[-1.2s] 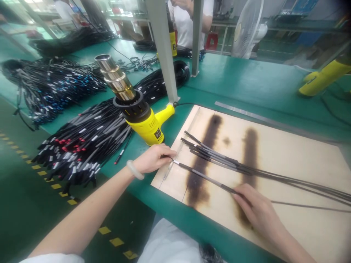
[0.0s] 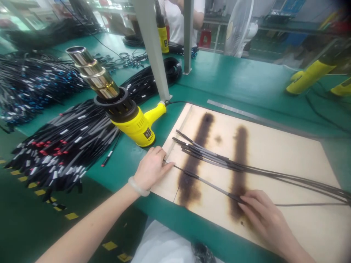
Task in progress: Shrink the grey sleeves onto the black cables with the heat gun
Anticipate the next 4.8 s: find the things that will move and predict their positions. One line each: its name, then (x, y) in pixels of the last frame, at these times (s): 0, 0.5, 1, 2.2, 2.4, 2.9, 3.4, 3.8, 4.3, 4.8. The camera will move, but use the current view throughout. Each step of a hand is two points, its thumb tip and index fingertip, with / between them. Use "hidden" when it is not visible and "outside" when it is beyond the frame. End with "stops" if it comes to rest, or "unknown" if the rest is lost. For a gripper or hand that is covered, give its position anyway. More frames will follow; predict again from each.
black cable with grey sleeve: hidden (214, 162) (217, 172) (210, 172) (209, 172) (207, 172) (207, 173) (211, 175) (211, 176) (217, 179)
left hand: (174, 162)/(166, 160) (185, 151)/(186, 151) (188, 153)/(195, 151) (171, 154)/(172, 155) (169, 153)/(171, 155) (166, 152)/(167, 155) (178, 156)/(171, 151) (181, 157)/(170, 150) (183, 159)/(170, 150) (190, 162)/(171, 149)
right hand: (245, 205)/(243, 200) (246, 173)/(244, 172) (245, 190)/(240, 188) (235, 186)/(232, 183) (233, 186)/(230, 182) (229, 184)/(226, 180) (231, 185)/(227, 182) (239, 190)/(235, 186) (241, 190)/(237, 187) (247, 192)/(243, 190)

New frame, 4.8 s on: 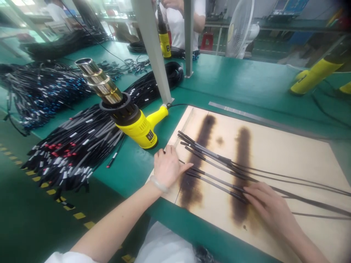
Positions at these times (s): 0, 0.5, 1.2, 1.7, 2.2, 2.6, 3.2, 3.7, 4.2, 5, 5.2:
black cable with grey sleeve: hidden hidden (217, 165) (216, 167) (212, 167) (208, 167) (208, 166) (216, 170) (216, 167) stops
left hand: (192, 163)/(173, 151) (177, 155)/(171, 154) (191, 154)/(193, 154) (187, 152)/(190, 154) (177, 151)/(181, 153) (169, 147)/(174, 150) (168, 147)/(176, 146) (169, 151)/(175, 153) unknown
right hand: (249, 195)/(245, 192) (246, 194)/(242, 190) (251, 184)/(249, 178) (246, 182)/(244, 181) (240, 181)/(237, 177) (230, 180)/(226, 176) (230, 178)/(227, 175) (246, 186)/(242, 182) (248, 177)/(244, 174) (242, 173)/(241, 172) (239, 172)/(238, 171)

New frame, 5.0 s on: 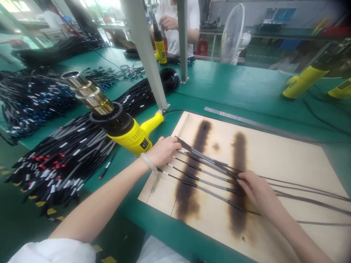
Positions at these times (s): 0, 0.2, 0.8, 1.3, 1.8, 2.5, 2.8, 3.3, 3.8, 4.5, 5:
left hand: (177, 150)/(180, 153) (173, 149)/(177, 152) (171, 147)/(175, 149) (171, 148)/(178, 149) (171, 148)/(177, 150) (180, 144)/(179, 146) (180, 144)/(179, 147) (176, 142)/(176, 145) (175, 140)/(178, 141) (174, 140)/(179, 142) (172, 142)/(179, 142)
right hand: (240, 181)/(239, 179) (237, 180)/(236, 178) (233, 177)/(232, 176) (235, 177)/(233, 177) (243, 179)/(242, 180) (225, 166)/(226, 167) (226, 165)/(227, 168) (234, 165)/(230, 165) (230, 164)/(226, 165) (230, 163)/(228, 166) (240, 168)/(237, 168)

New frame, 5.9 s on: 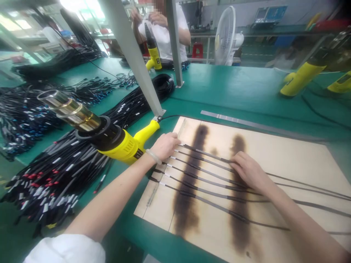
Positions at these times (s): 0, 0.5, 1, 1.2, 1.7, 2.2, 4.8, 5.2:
left hand: (177, 144)/(180, 146) (171, 143)/(178, 143) (173, 145)/(179, 146) (173, 145)/(180, 146) (172, 147)/(181, 144) (166, 146)/(165, 137) (164, 158)/(162, 144) (165, 161)/(164, 145)
right hand: (232, 163)/(231, 164) (229, 162)/(226, 163) (232, 162)/(230, 163) (238, 165)/(236, 164) (242, 167)/(240, 166) (242, 168)/(240, 168) (201, 172)/(200, 172) (194, 180)/(196, 182)

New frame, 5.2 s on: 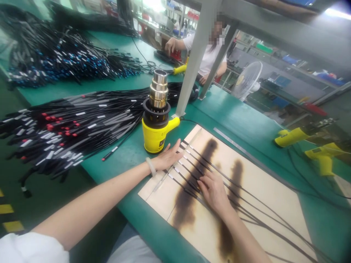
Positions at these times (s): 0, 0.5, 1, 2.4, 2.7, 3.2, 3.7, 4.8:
right hand: (200, 181)/(200, 184) (201, 182)/(201, 186) (181, 166)/(181, 167) (196, 196)/(193, 197) (198, 192)/(197, 189) (198, 191)/(196, 192) (209, 196)/(206, 193) (219, 171)/(218, 173)

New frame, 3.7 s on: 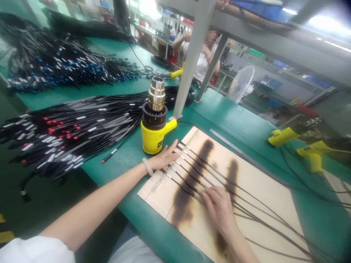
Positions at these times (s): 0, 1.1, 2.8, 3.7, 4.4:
yellow heat gun: (154, 133) (154, 133) (259, 152) (254, 128) (248, 129)
left hand: (179, 154)/(177, 141) (182, 144)/(178, 137) (281, 116)/(285, 134) (179, 140)/(178, 136) unknown
right hand: (206, 194)/(203, 191) (216, 170)/(215, 172) (315, 210)/(297, 151) (232, 139)/(249, 131) (229, 138)/(245, 133)

